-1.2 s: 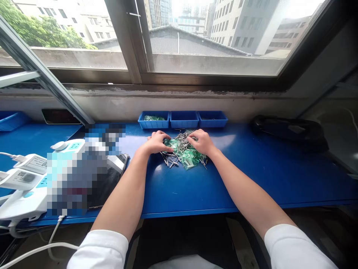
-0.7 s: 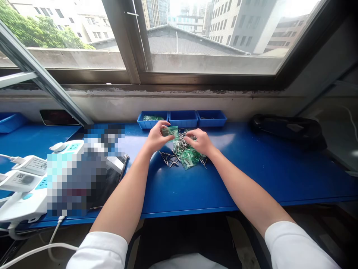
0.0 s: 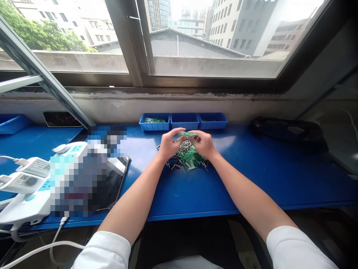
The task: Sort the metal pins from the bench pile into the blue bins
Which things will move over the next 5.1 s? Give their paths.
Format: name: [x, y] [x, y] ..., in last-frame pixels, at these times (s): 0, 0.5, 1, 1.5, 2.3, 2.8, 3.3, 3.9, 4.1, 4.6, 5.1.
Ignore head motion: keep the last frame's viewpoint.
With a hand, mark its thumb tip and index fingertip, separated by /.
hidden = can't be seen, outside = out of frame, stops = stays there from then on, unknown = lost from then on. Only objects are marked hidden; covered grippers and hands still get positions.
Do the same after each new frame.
small green plastic bag: [186, 135] [164, 123] [157, 120] stops
metal pin: hidden hidden hidden hidden hidden [186, 137] [188, 135] [195, 129] [208, 122] hidden hidden
left hand: [185, 137]/[185, 130] [167, 126]/[166, 125] [163, 125]/[154, 116] [179, 141]/[177, 139] [181, 137]/[181, 139] [186, 138]/[186, 137] [185, 137]/[184, 132] [173, 135]/[173, 134] [172, 135]/[173, 135] [172, 136]/[173, 135] [176, 140]/[176, 139]
right hand: [189, 138]/[187, 133] [188, 140]/[189, 127] [189, 140]/[187, 130] [191, 137]/[191, 134] [187, 141]/[185, 137] [188, 137]/[187, 139] [192, 134]/[191, 136] [197, 132]/[195, 129] [204, 125]/[206, 119] [205, 128]/[210, 115] [195, 138]/[194, 138]

